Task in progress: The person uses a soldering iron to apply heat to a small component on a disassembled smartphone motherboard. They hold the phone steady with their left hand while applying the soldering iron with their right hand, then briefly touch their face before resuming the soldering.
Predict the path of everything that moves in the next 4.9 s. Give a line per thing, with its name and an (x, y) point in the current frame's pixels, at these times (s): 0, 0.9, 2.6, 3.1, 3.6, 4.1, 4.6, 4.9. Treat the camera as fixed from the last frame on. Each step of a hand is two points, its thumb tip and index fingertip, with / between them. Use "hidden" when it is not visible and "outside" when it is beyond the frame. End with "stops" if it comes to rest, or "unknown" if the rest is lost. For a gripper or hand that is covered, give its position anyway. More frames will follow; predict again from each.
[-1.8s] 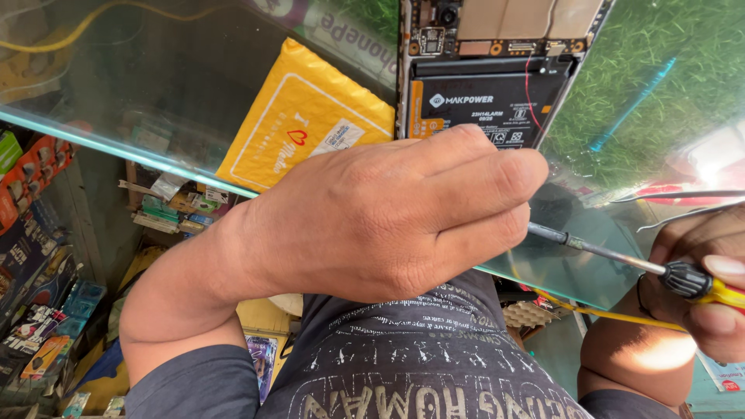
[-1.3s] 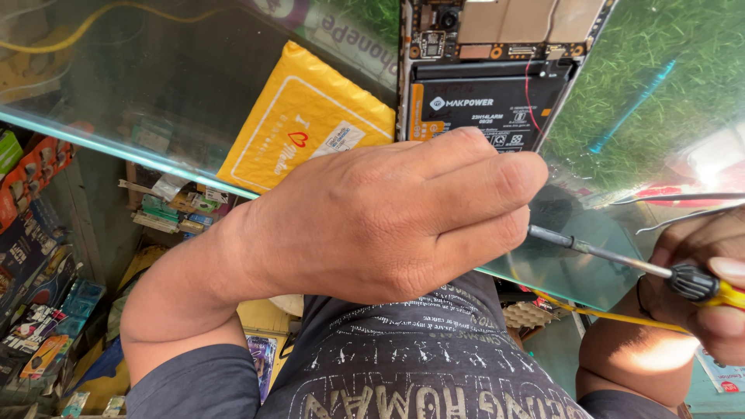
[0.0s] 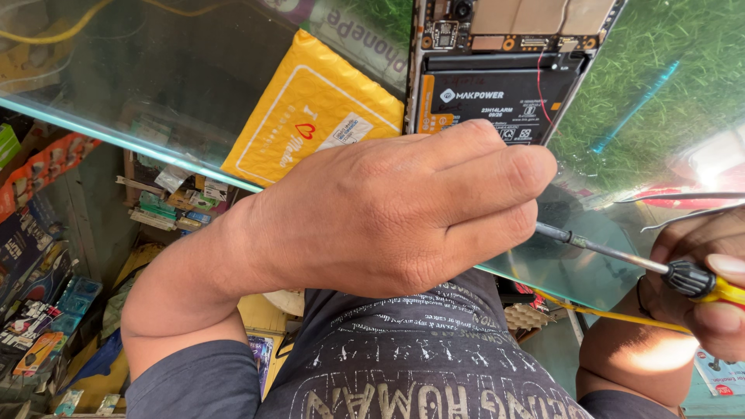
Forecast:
yellow and red soldering iron: (688, 278) (711, 266) hidden hidden (680, 214) (714, 239) stops
left hand: (452, 235)/(489, 205) (446, 245)/(480, 223) (440, 256)/(462, 235) (444, 257)/(471, 234) (460, 249)/(483, 231) (469, 247)/(482, 237) (470, 246)/(491, 230) (468, 246)/(487, 231)
right hand: (716, 308)/(718, 249) (710, 265)/(690, 258) unknown

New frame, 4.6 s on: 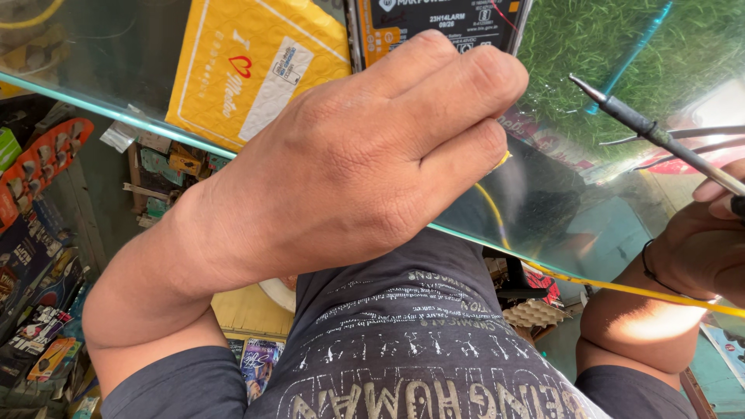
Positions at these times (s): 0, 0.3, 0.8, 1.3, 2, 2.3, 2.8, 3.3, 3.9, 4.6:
yellow and red soldering iron: (736, 200) (736, 201) (741, 197) (741, 195) (744, 193) (744, 194) outside outside outside outside
left hand: (432, 167)/(454, 144) (430, 166)/(449, 145) (438, 168)/(456, 146) (432, 166)/(455, 143) (432, 164)/(456, 140) (431, 165)/(455, 141) (439, 169)/(453, 153) (459, 173)/(464, 156) (438, 179)/(452, 152) (453, 175)/(458, 131)
right hand: outside/(726, 204) outside/(723, 205) outside/(724, 200) outside/(720, 203) outside/(721, 208) outside/(713, 207) outside/(722, 207) outside outside outside

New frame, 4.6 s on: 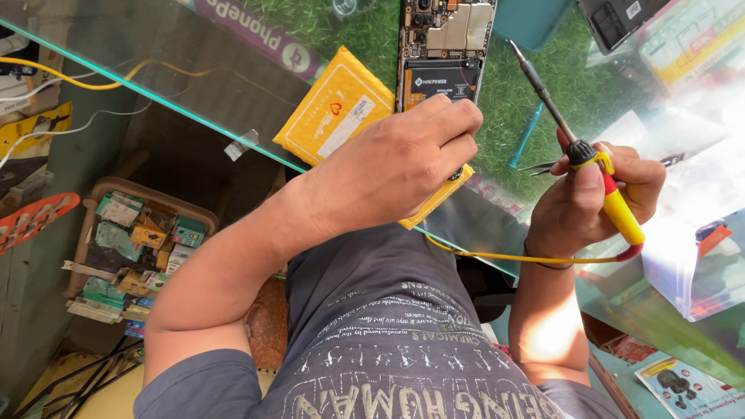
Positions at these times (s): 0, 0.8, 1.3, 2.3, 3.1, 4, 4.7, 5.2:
yellow and red soldering iron: (581, 154) (578, 152) (579, 153) (619, 218) (547, 253) (541, 252) stops
right hand: (595, 165)/(611, 161) (595, 164)/(608, 162) (594, 165)/(609, 164) (657, 226)/(603, 223) (575, 256)/(557, 247) (567, 260)/(554, 245) (565, 257)/(551, 244) (563, 260)/(543, 246)

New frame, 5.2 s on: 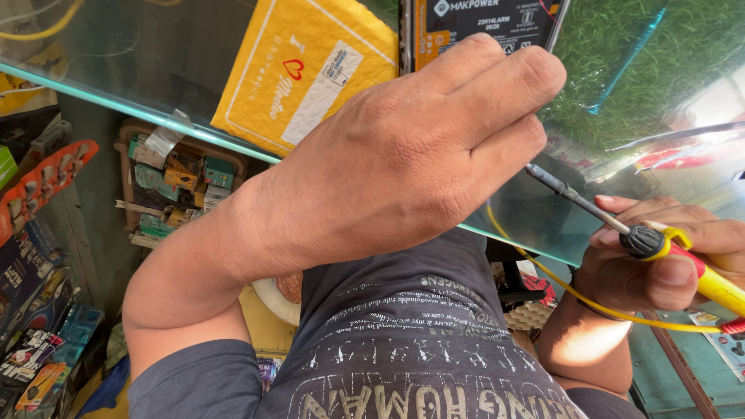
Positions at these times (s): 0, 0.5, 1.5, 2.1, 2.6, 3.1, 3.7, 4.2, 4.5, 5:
yellow and red soldering iron: (643, 242) (641, 240) (631, 241) (630, 242) (626, 242) (625, 243) (625, 243) (623, 251) (634, 251) (627, 247)
left hand: (465, 159)/(486, 142) (464, 158)/(485, 140) (476, 152)/(500, 131) (473, 156)/(499, 132) (473, 156)/(499, 132) (471, 156)/(497, 132) (477, 153)/(501, 132) (471, 155)/(492, 137) (470, 155)/(496, 134) (473, 157)/(498, 134)
right hand: (690, 264)/(651, 231) (685, 264)/(641, 224) (652, 260)/(672, 224) (655, 264)/(675, 222) (647, 265)/(674, 226) (640, 270)/(676, 227) (640, 267)/(673, 227) (630, 275)/(668, 239) (647, 274)/(673, 237) (643, 270)/(666, 233)

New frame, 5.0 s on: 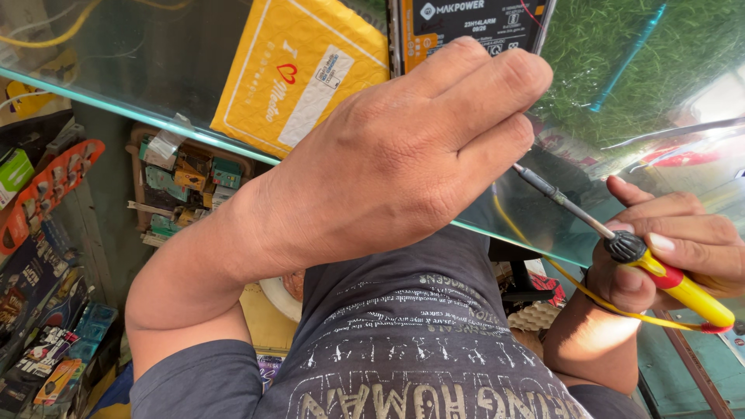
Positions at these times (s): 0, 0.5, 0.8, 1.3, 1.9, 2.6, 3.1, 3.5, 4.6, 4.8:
yellow and red soldering iron: (625, 247) (627, 244) (627, 245) (625, 245) (643, 265) (703, 256) (661, 244) (646, 238) (647, 244) (647, 262)
right hand: (641, 270)/(665, 233) (641, 269)/(667, 232) (641, 270)/(663, 231) (635, 272)/(664, 234) (637, 311)/(687, 274) (730, 296)/(736, 227) (655, 268)/(710, 224) (641, 267)/(690, 220) (636, 277)/(684, 230) (662, 280)/(664, 253)

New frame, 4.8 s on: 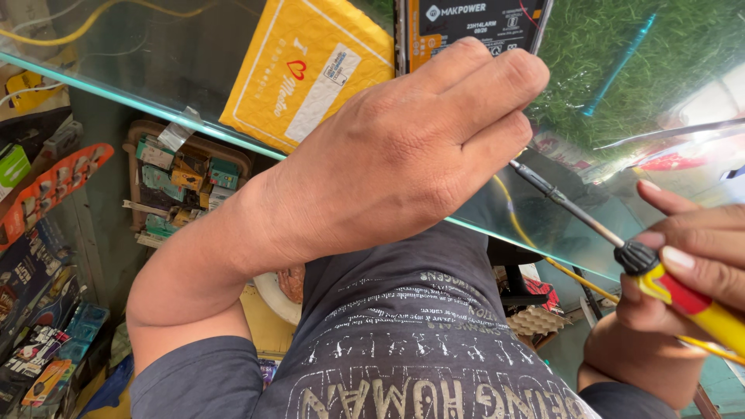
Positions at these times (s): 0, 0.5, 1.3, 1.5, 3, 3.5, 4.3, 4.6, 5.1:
yellow and red soldering iron: (636, 258) (623, 276) (629, 276) (650, 276) (624, 243) (617, 237) (614, 237) (623, 238) (620, 240)
right hand: (650, 275)/(652, 250) (612, 315)/(658, 288) (668, 290)/(656, 276) (670, 286)/(681, 264) (620, 265)/(652, 224) (617, 254)/(649, 216) (611, 268)/(643, 220) (621, 268)/(652, 218) (614, 272)/(649, 221)

